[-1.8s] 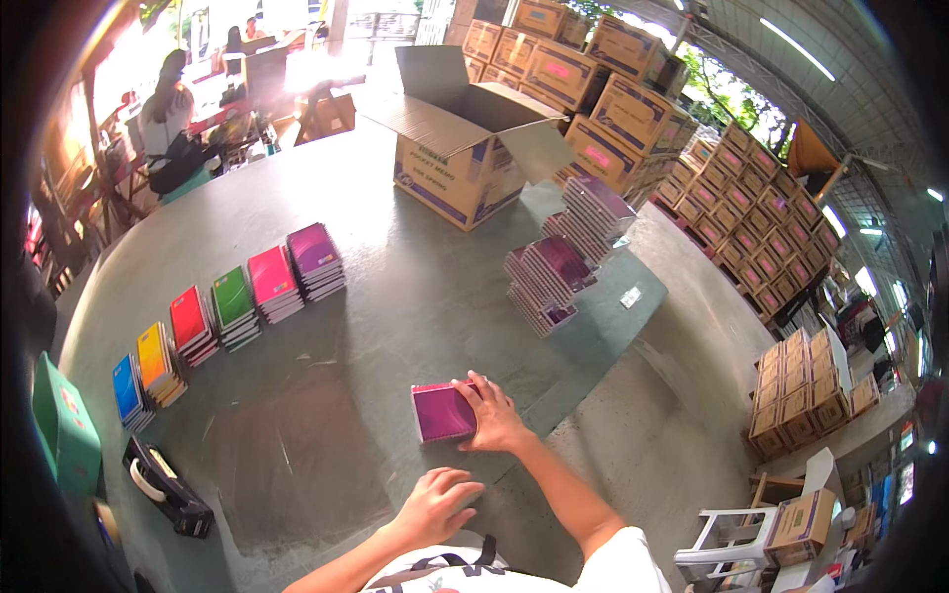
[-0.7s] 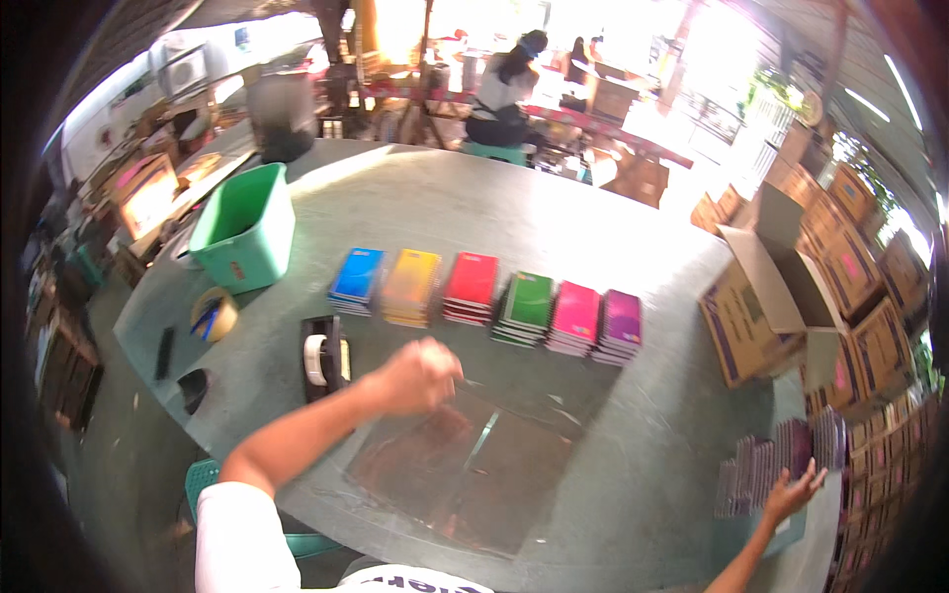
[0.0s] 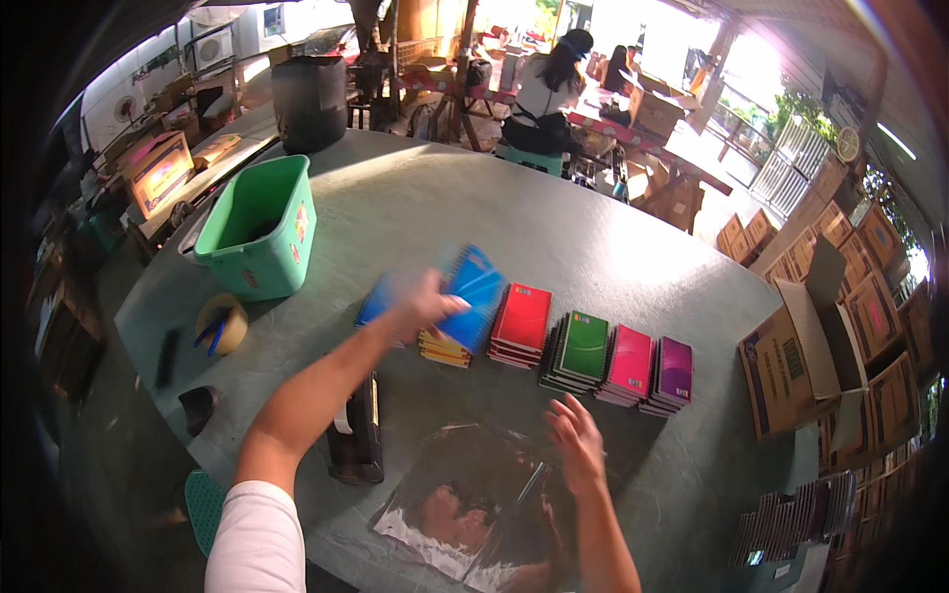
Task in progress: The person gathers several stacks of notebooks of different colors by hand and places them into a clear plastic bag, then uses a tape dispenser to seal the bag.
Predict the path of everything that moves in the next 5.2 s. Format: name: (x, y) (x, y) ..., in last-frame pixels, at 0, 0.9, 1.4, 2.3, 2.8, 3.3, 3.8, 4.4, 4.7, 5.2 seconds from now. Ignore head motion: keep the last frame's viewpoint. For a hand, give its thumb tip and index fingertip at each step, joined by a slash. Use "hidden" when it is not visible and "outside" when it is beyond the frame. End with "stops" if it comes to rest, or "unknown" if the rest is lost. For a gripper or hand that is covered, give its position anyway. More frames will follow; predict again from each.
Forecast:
stack of assorted spiral notebooks: (470, 298) (565, 464) (554, 458) (601, 484) (584, 490) (581, 468) (577, 465) (587, 494) (613, 501) (609, 513)
left hand: (470, 305)/(457, 305) (550, 453)/(569, 445) (534, 367)/(539, 357) (611, 400)/(630, 396) (589, 438)/(615, 437) (554, 372)/(563, 363) (543, 362)/(547, 342) (597, 445)/(618, 448) (625, 371)/(640, 364) (662, 388)/(668, 372)
right hand: (561, 419)/(566, 398) (595, 451)/(566, 448) (580, 447)/(559, 441) (625, 482)/(604, 468) (620, 482)/(592, 472) (603, 472)/(587, 463) (594, 474)/(583, 457) (622, 487)/(597, 478) (639, 502)/(617, 491) (628, 514)/(613, 500)

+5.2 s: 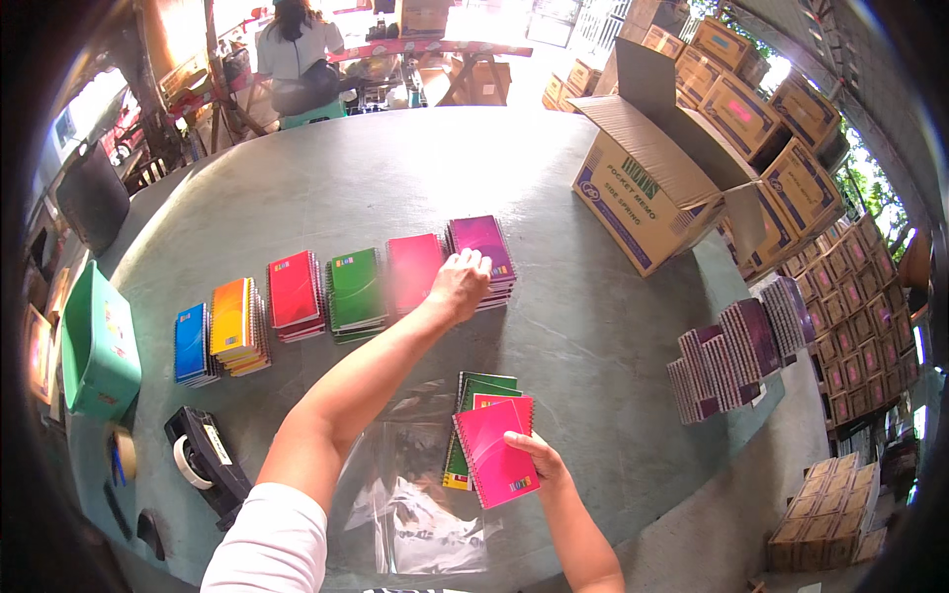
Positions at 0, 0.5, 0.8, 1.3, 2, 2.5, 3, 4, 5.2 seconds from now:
stack of assorted spiral notebooks: (491, 442) (503, 480) (463, 562) (366, 521) (365, 512) (421, 527) (420, 515) (405, 491) (402, 489)
left hand: (487, 280)/(485, 261) (477, 508)/(506, 495) (425, 586)/(450, 572) (366, 551)/(325, 488) (373, 537)/(343, 497) (410, 548)/(362, 491) (420, 542)/(390, 493) (411, 537)/(405, 497) (397, 519)/(363, 472)
right hand: (510, 436)/(492, 425) (533, 464)/(496, 458) (476, 539)/(445, 541) (375, 570)/(370, 486) (372, 541)/(385, 498) (435, 560)/(436, 493) (408, 545)/(431, 490) (479, 479)/(492, 448) (473, 514)/(479, 511)

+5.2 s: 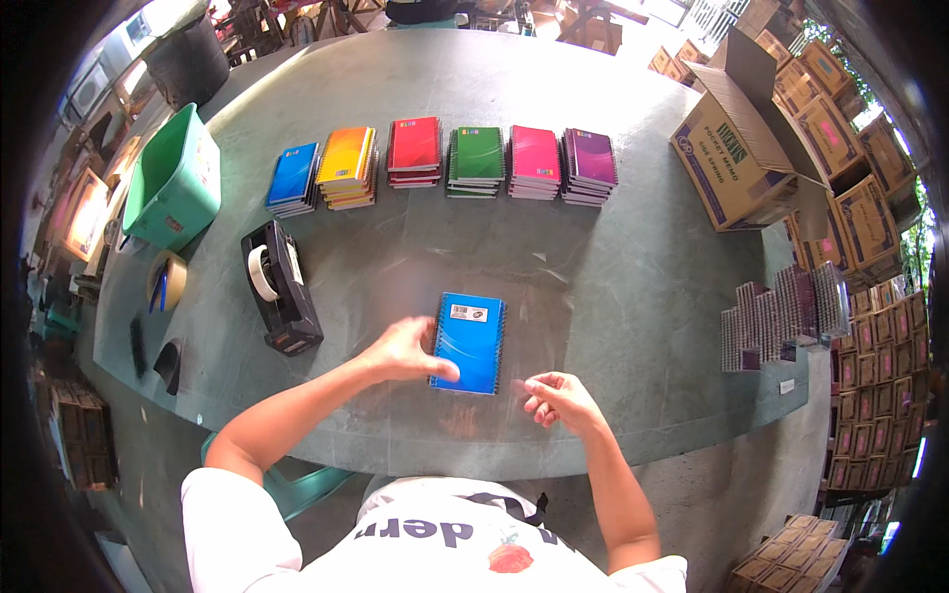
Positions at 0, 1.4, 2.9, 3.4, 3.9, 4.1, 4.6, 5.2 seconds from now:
clear plastic wrapper: (469, 356) (442, 354) (424, 351) (450, 361) (464, 354) (465, 359) (458, 360) (449, 366)
left hand: (457, 369)/(432, 322) (429, 297)/(439, 289) (393, 311)/(393, 300) (461, 367)/(447, 366) (472, 385)/(461, 377) (474, 390)/(463, 381) (293, 306)/(292, 314) (300, 381)/(294, 383)
right hand: (529, 384)/(531, 388) (450, 394)/(462, 354) (448, 388)/(461, 336) (463, 393)/(458, 320) (456, 310)/(457, 268) (507, 303)/(495, 265) (489, 379)/(477, 361) (467, 369)/(466, 329)

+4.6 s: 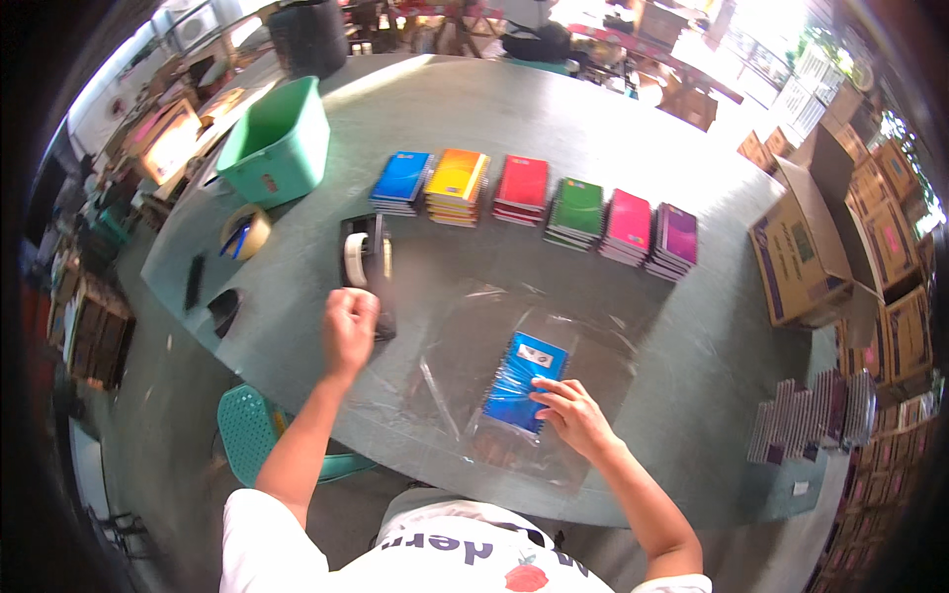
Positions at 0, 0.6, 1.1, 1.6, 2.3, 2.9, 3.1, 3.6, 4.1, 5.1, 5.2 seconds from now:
stack of assorted spiral notebooks: (525, 382) (519, 381) (517, 381) (523, 384) (532, 399) (538, 388) (538, 392) (536, 398) (526, 398) (541, 401) (541, 399)
left hand: (375, 298)/(371, 306) (353, 369)/(346, 369) (539, 385)/(523, 356) (502, 419)/(505, 346) (496, 425)/(496, 395) (522, 399)/(527, 361) (522, 388)/(530, 376) (507, 416)/(514, 397) (351, 297)/(351, 310) (538, 408)/(519, 391) (538, 408)/(515, 384)
right hand: (539, 416)/(533, 397) (521, 402)/(532, 365) (521, 398)/(565, 345) (536, 426)/(568, 364) (522, 435)/(555, 415) (538, 413)/(551, 368) (546, 402)/(549, 376) (550, 439)/(537, 409) (550, 430)/(534, 410) (539, 424)/(551, 405) (539, 426)/(544, 409)

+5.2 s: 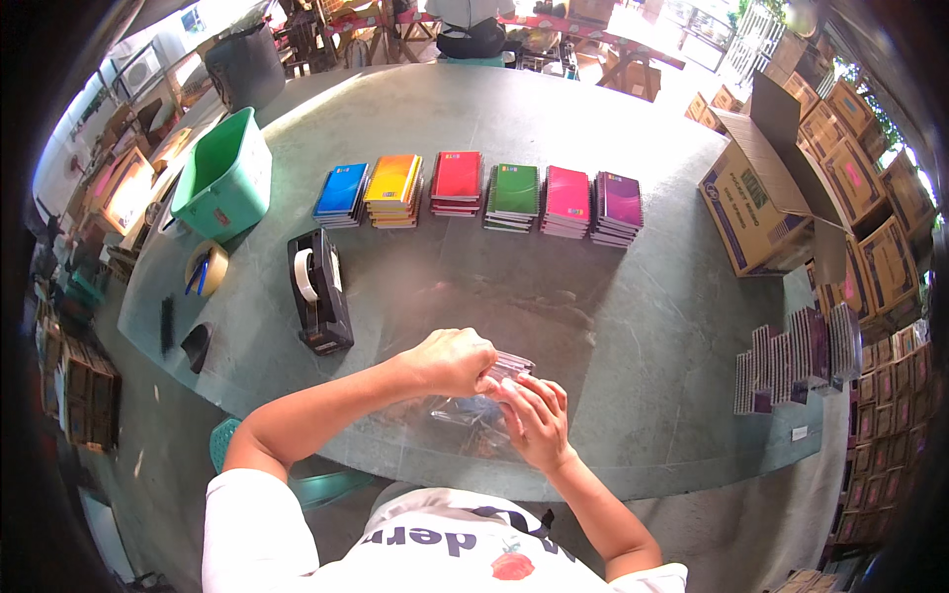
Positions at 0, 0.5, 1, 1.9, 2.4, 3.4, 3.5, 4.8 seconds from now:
stack of assorted spiral notebooks: (500, 381) (490, 379) (496, 380) (494, 385) (474, 378) (476, 372) (476, 372) (472, 383)
clear plastic wrapper: (488, 391) (485, 388) (490, 389) (485, 399) (465, 391) (476, 376) (476, 376) (468, 393)
left hand: (499, 390)/(472, 370) (421, 435)/(412, 422) (289, 297)/(290, 308) (511, 387)/(491, 376) (483, 526)/(481, 509) (372, 494)/(400, 479) (348, 553)/(382, 550) (456, 379)/(473, 370)
right hand: (505, 409)/(504, 391) (510, 384)/(523, 350) (516, 386)/(529, 348) (522, 368)/(508, 353) (467, 391)/(449, 331) (509, 402)/(537, 355) (504, 409)/(533, 363) (479, 401)/(471, 378)

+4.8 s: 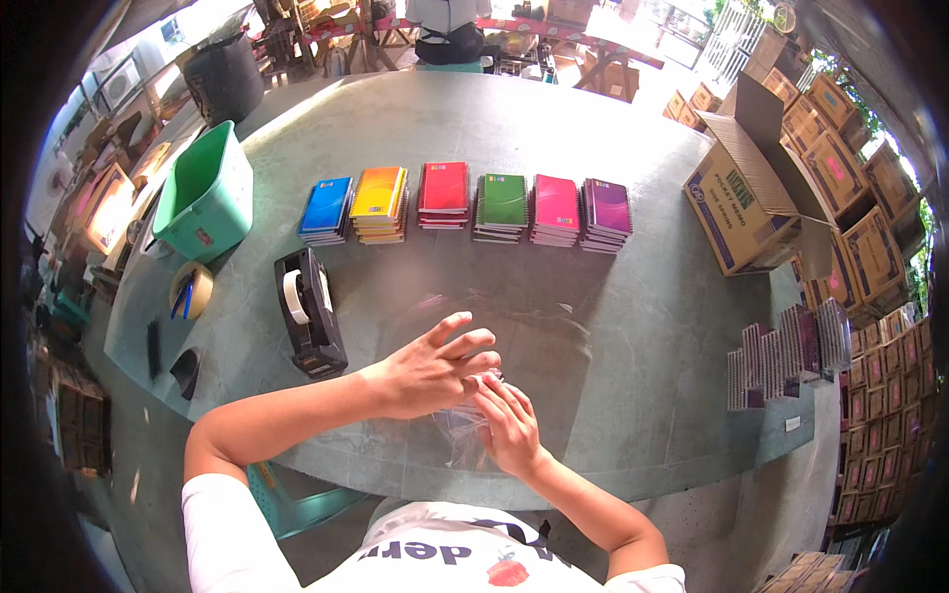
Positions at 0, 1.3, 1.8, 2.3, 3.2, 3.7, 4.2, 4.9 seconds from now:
stack of assorted spiral notebooks: (472, 400) (465, 384) (466, 378) (478, 390) (456, 388) (456, 388) (452, 395) (459, 391)
clear plastic wrapper: (469, 411) (463, 393) (466, 384) (476, 396) (458, 397) (458, 398) (450, 405) (458, 401)
left hand: (456, 397)/(473, 388) (448, 429)/(429, 377) (461, 399)/(460, 345) (461, 393)/(465, 380) (453, 417)/(454, 406) (457, 430)/(459, 422) (296, 324)/(302, 336) (448, 416)/(446, 421)
right hand: (480, 417)/(470, 395) (477, 416)/(472, 401) (461, 399)/(479, 363) (479, 393)/(477, 371) (475, 402)/(466, 392) (479, 412)/(447, 385) (474, 414)/(442, 393) (477, 414)/(446, 381)

